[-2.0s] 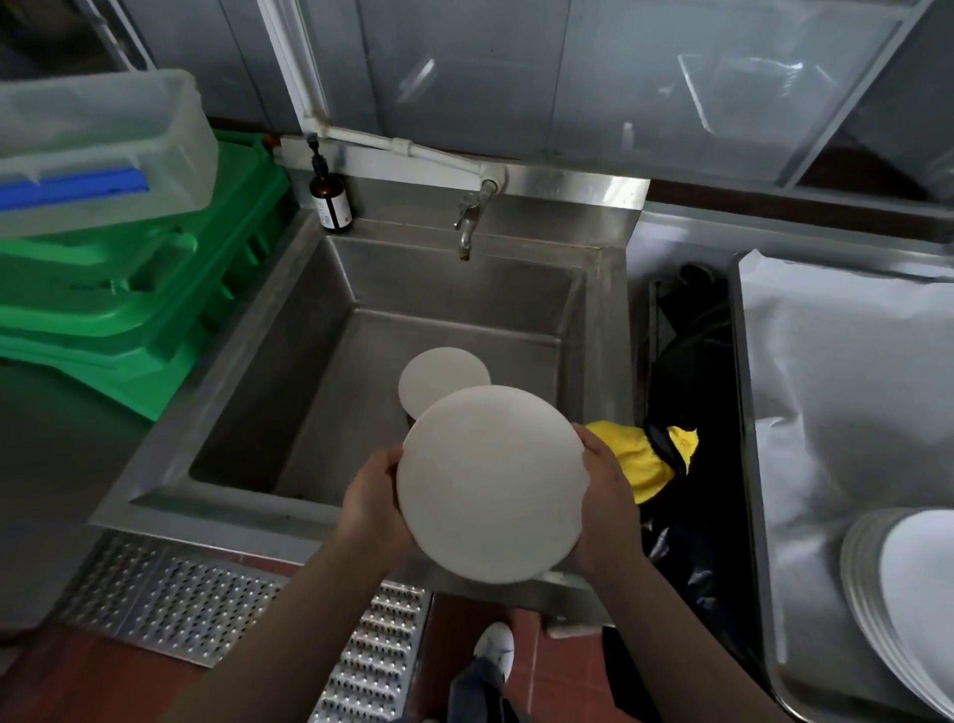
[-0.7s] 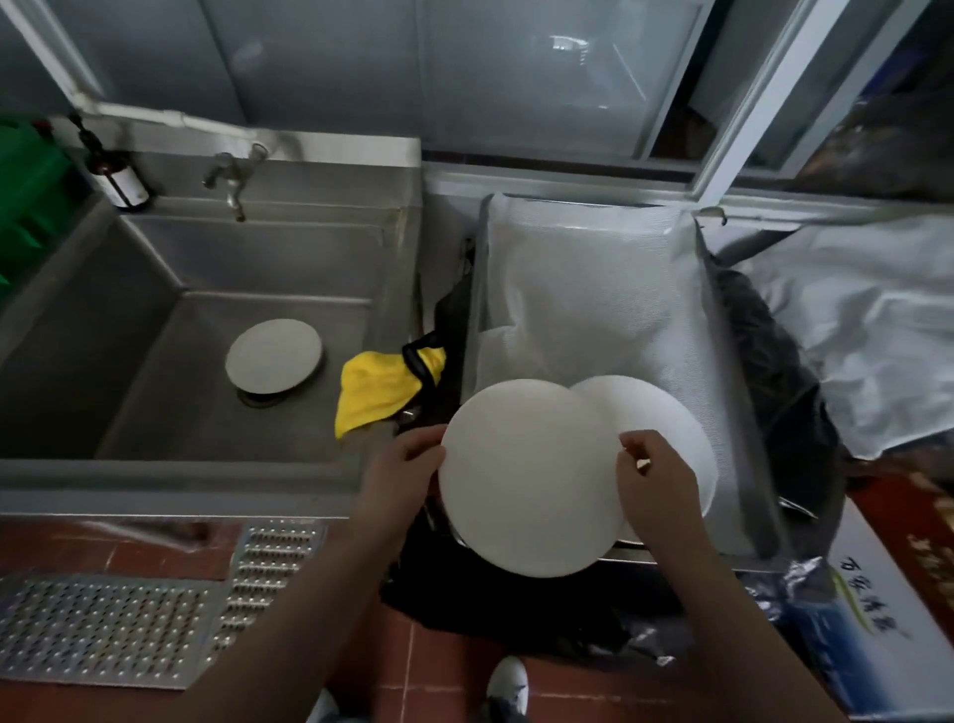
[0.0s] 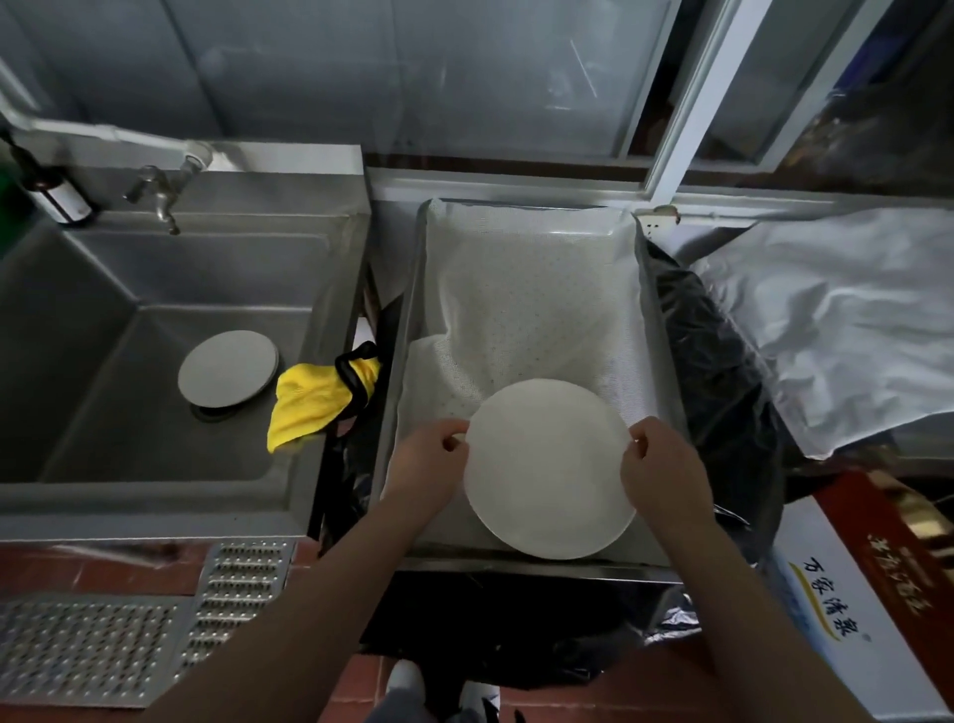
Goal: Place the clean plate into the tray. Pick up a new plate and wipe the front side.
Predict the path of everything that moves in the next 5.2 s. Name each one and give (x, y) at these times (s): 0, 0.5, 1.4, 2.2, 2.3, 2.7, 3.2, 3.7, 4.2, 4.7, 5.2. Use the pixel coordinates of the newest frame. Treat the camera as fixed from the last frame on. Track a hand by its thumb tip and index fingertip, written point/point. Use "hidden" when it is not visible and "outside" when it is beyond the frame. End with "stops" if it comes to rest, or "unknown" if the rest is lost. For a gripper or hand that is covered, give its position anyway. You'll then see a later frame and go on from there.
white plate: (549, 468) (550, 468) (601, 472) stops
white plate: (228, 368) (228, 368) (228, 368) (228, 368) (228, 368) (228, 368) (226, 368) (231, 374) (229, 389) (216, 405) (196, 417)
left hand: (461, 444)/(485, 429) (463, 438)/(484, 423) (173, 436)/(189, 438) (81, 396)/(91, 392) (91, 391)/(103, 385) (135, 383)/(147, 381) (175, 379)/(174, 381) (182, 390)/(190, 392) (177, 399)/(177, 399) (160, 419)/(161, 419) (128, 428)/(130, 426)
right hand: (640, 447)/(632, 447) (636, 447)/(632, 447) (369, 409)/(351, 419) (228, 371)/(221, 373) (235, 362)/(224, 364) (252, 347)/(242, 346) (260, 360)/(268, 361) (265, 360)/(268, 363) (268, 373)/(276, 375) (264, 385)/(261, 390) (250, 400)/(245, 399)

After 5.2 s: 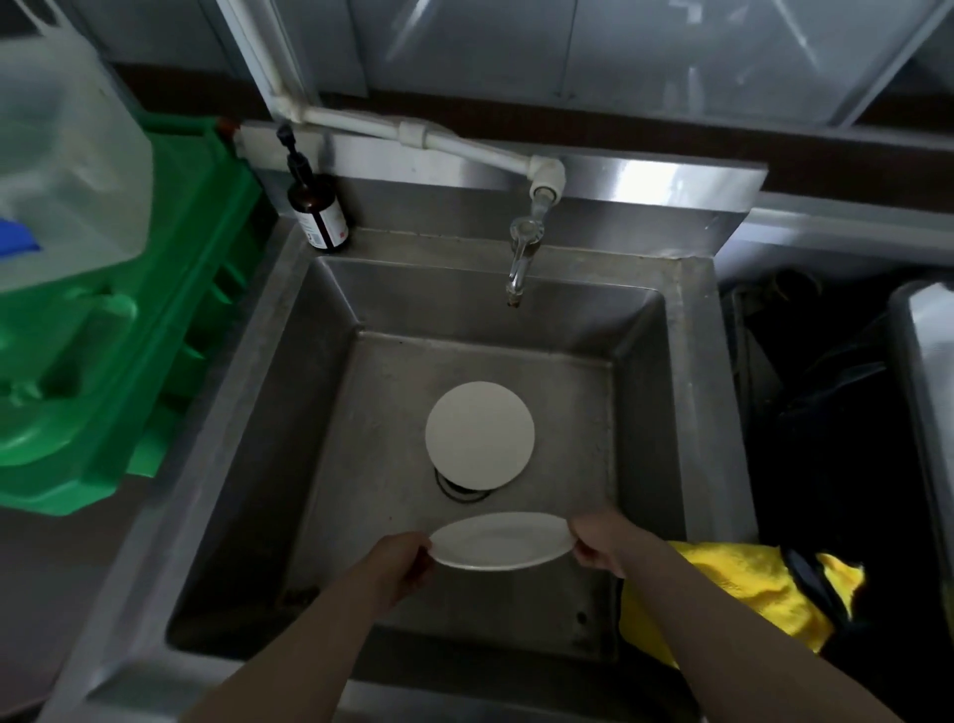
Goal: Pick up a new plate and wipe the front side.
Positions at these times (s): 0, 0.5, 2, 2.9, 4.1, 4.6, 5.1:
white plate: (501, 541) (531, 553) (533, 576) (515, 574) (624, 644) (658, 676) outside
yellow cloth with black trim: (745, 596) (745, 596) (753, 589) (736, 602) (730, 658) (712, 607) (679, 605)
left hand: (428, 554)/(434, 554) (439, 538)/(442, 551) (420, 572)/(459, 558) (404, 575)/(438, 558) (503, 584)/(536, 579) (548, 589)/(591, 613) (684, 619)/(646, 627)
right hand: (570, 528)/(563, 524) (612, 572)/(612, 554) (645, 614)/(646, 558) (670, 623)/(654, 611) (715, 669)/(708, 584) (730, 589)/(721, 542) (672, 618)/(651, 548)

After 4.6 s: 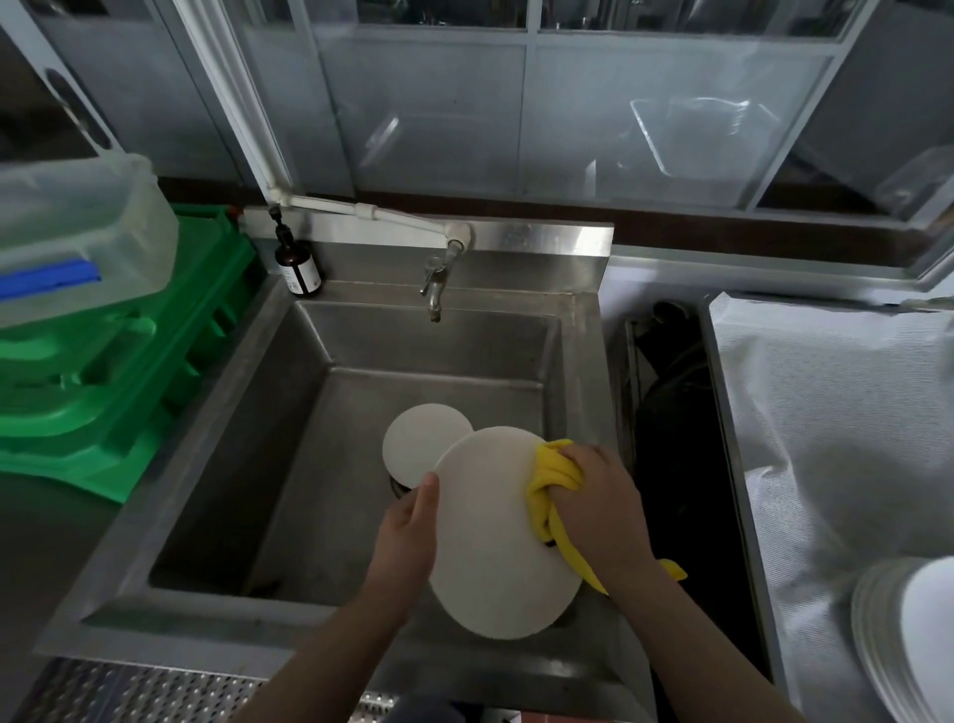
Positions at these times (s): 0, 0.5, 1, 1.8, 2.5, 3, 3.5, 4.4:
white plate: (504, 532) (522, 539) (514, 529) (522, 530) (519, 525) (502, 527) (510, 527) (492, 511)
yellow cloth with black trim: (563, 510) (517, 482) (547, 496) (543, 519) (516, 520) (567, 552) (517, 541) (554, 570)
left hand: (428, 475)/(461, 495) (488, 451)/(492, 494) (449, 460)/(476, 494) (486, 462)/(477, 525) (460, 453)/(466, 506) (437, 464)/(462, 496) (447, 462)/(476, 497) (420, 457)/(445, 475)
right hand: (557, 476)/(553, 448) (494, 469)/(487, 432) (543, 449)/(536, 428) (541, 479)/(541, 447) (506, 475)/(501, 457) (563, 493)/(556, 469) (474, 497)/(467, 492) (539, 510)/(528, 495)

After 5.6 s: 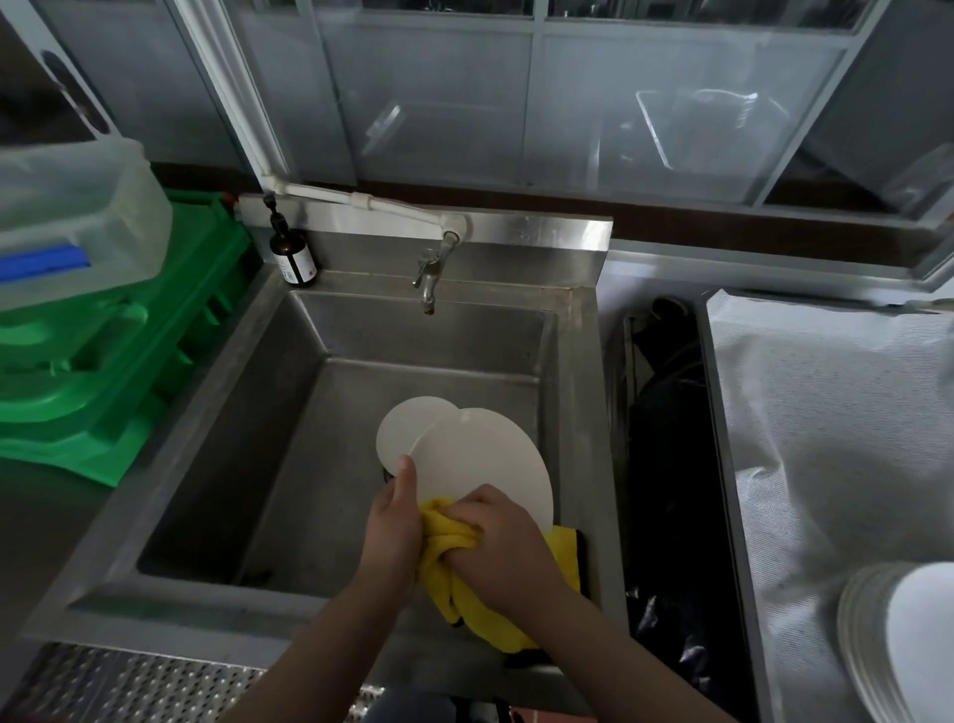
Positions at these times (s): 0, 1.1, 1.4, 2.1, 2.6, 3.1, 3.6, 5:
white plate: (479, 502) (464, 500) (467, 498) (449, 497) (419, 480) (419, 467) (381, 435) (432, 458)
yellow cloth with black trim: (480, 578) (516, 582) (490, 592) (498, 598) (521, 574) (466, 579) (477, 523) (573, 512)
left hand: (401, 452)/(430, 470) (384, 457)/(420, 469) (389, 451)/(422, 475) (369, 462)/(403, 481) (334, 473)/(370, 479) (336, 465)/(366, 477) (297, 442)/(323, 447) (346, 435)/(385, 438)
right hand: (440, 529)/(430, 526) (509, 542)/(496, 511) (463, 553)/(452, 521) (476, 562)/(463, 550) (500, 525)/(491, 490) (434, 554)/(420, 531) (476, 478)/(475, 456) (630, 512)/(626, 532)

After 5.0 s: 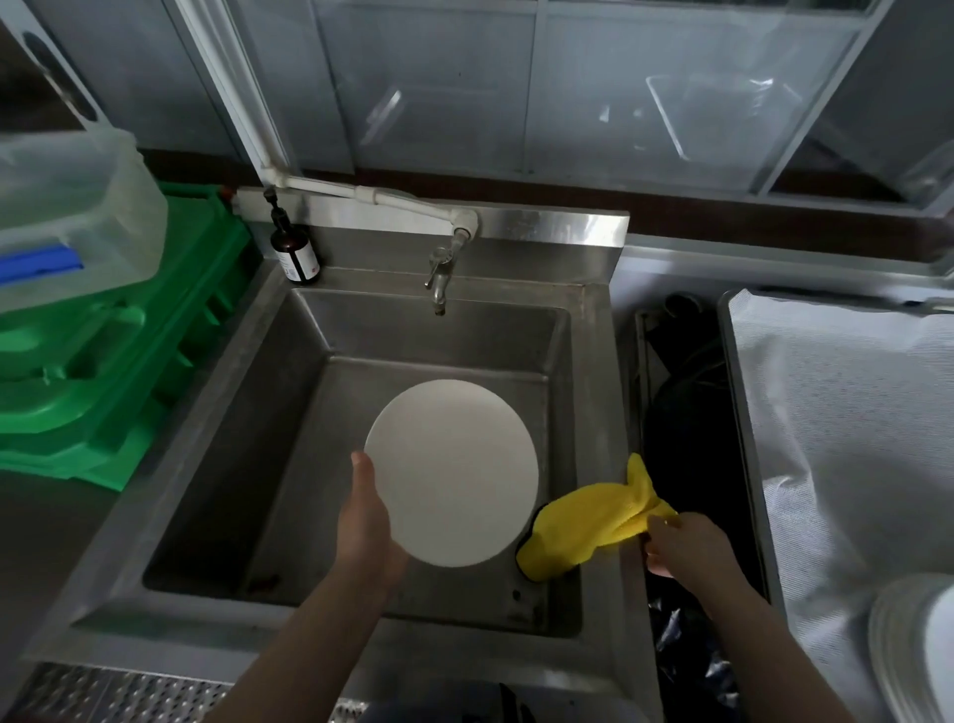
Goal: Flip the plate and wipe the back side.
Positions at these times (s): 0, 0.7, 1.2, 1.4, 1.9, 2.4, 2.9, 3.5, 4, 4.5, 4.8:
white plate: (452, 473) (488, 504) (501, 492) (511, 501) (517, 538) (500, 530) (471, 512) (397, 500) stops
yellow cloth with black trim: (593, 522) (640, 503) (640, 503) (640, 503) (640, 503) (640, 503) (640, 503) (615, 516) (616, 521) (614, 522) (607, 527)
left hand: (362, 450)/(401, 451) (386, 470)/(435, 456) (403, 456)/(430, 455) (419, 483)/(446, 473) (436, 485)/(439, 436) (413, 458)/(460, 464) (388, 456)/(428, 461) (325, 451)/(351, 472) (316, 453)/(341, 479) (322, 451)/(345, 482) (326, 448)/(351, 484)
right hand: (653, 524)/(650, 544) (571, 463)/(547, 484) (583, 502)/(590, 468) (578, 502)/(575, 487) (569, 483)/(566, 500) (572, 479)/(555, 467) (556, 472)/(539, 459) (536, 517)/(530, 501) (539, 540)/(547, 537) (536, 528)/(536, 525) (532, 541)/(532, 532)

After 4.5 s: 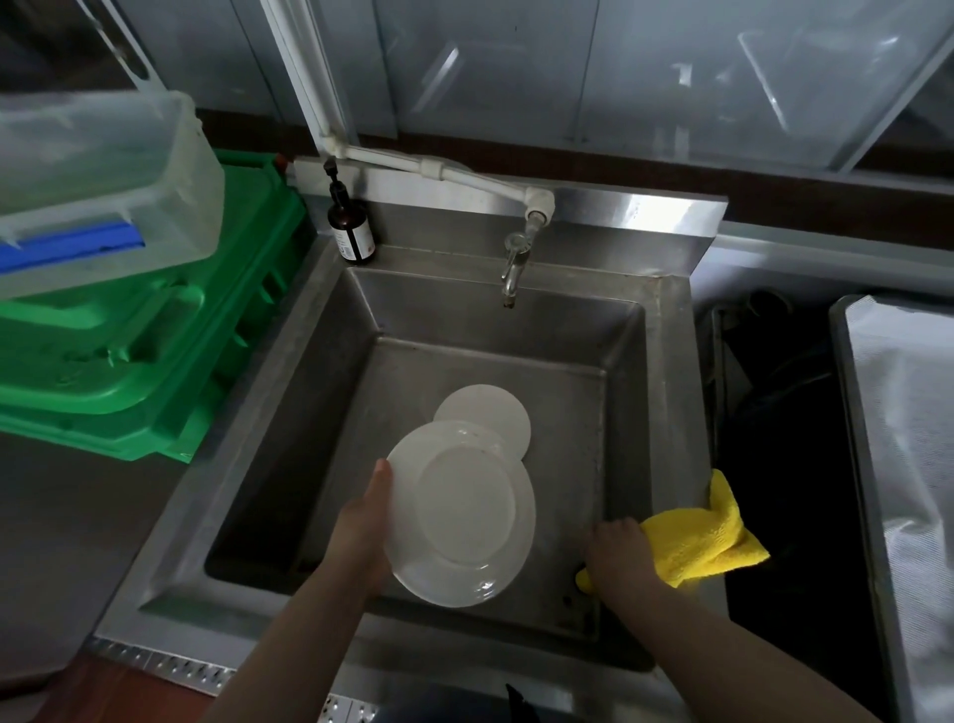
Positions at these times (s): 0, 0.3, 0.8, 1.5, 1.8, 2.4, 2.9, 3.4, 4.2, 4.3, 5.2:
white plate: (459, 513) (461, 514) (469, 517) (561, 559) (567, 580) (579, 592) (570, 578) (557, 563) (561, 575) (564, 572) (556, 551)
yellow cloth with black trim: (686, 543) (680, 548) (647, 566) (665, 526) (696, 575) (666, 574) (672, 568) (670, 579) (651, 575) (637, 571) (634, 568)
left hand: (387, 455)/(407, 485) (392, 453)/(414, 488) (394, 457)/(416, 477) (488, 495)/(517, 506) (508, 499)/(546, 537) (531, 506)/(565, 531) (512, 503)/(546, 537) (496, 497)/(532, 521) (514, 492)/(547, 520) (510, 491)/(545, 523) (473, 486)/(509, 500)
right hand: (602, 544)/(600, 539) (600, 559)/(598, 547) (606, 537)/(614, 525) (661, 501)/(668, 448) (618, 509)/(620, 454) (580, 551)/(564, 479) (618, 518)/(629, 459) (626, 525)/(623, 487) (563, 557)/(550, 483) (549, 560)/(539, 485) (639, 565)/(633, 498)

